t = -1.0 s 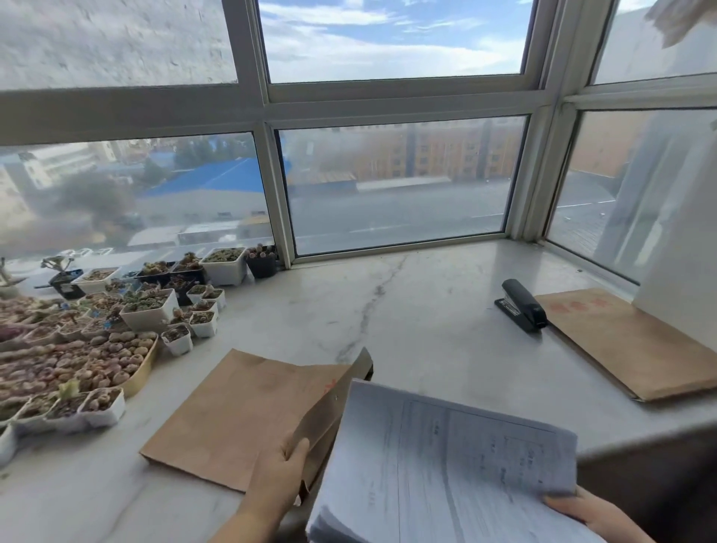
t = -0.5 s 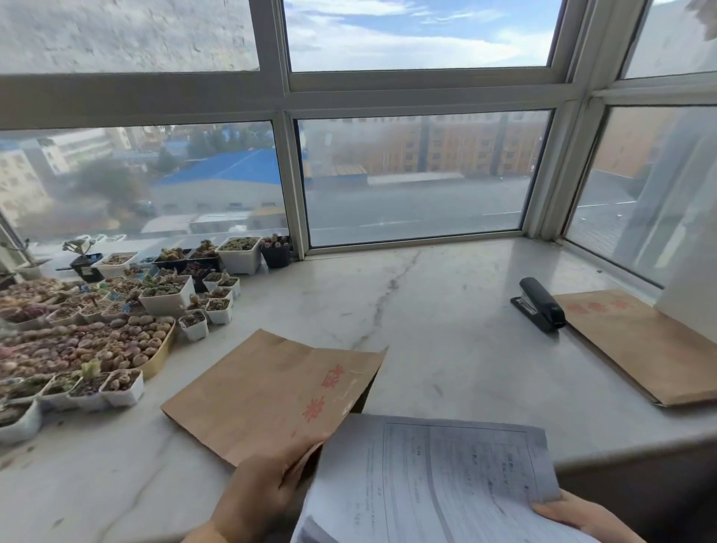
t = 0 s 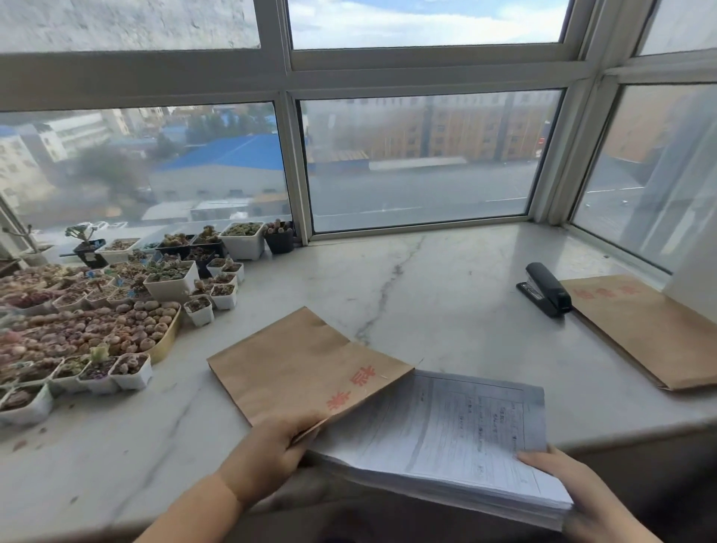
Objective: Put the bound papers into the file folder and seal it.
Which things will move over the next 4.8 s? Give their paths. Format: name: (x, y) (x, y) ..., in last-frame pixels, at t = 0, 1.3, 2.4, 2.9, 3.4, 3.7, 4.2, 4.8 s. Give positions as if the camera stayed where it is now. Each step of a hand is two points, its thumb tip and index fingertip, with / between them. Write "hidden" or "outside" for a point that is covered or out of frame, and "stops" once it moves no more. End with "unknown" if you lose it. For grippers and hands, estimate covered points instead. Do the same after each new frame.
brown paper file envelope: hidden (440, 277) (398, 420) (398, 421) (395, 422) (394, 422) (397, 420) (390, 419)

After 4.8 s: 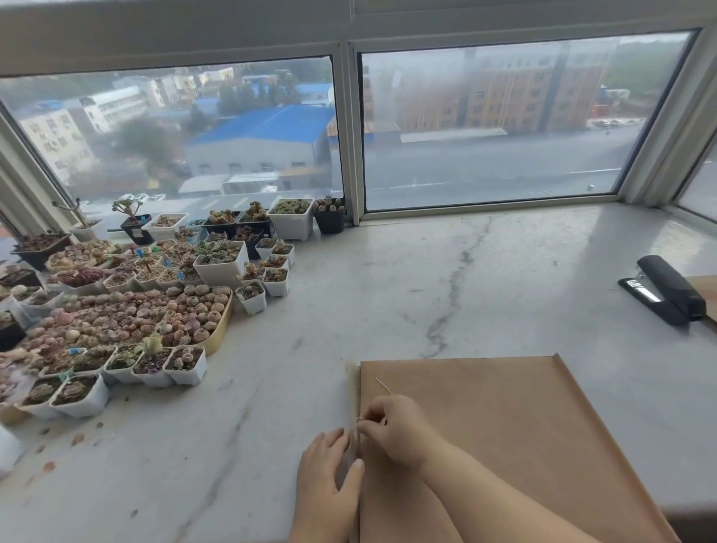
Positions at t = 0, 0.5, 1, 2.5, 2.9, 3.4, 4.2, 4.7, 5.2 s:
brown paper file envelope: (493, 451) (500, 450) (507, 447) (587, 328) (632, 325) outside outside stops
black stapler: (665, 290) (665, 290) (665, 290) (665, 290) (665, 290) (665, 290) (665, 290) (658, 293) outside
left hand: (361, 460)/(355, 425) (382, 426)/(364, 406) (426, 435)/(427, 418) (556, 363)/(497, 324) (570, 323)/(572, 310) outside (689, 276)/(636, 266) (676, 295)/(656, 303) outside
right hand: (357, 421)/(360, 432) (422, 413)/(431, 424) (439, 408)/(454, 416) (714, 308)/(687, 300) outside outside outside outside outside

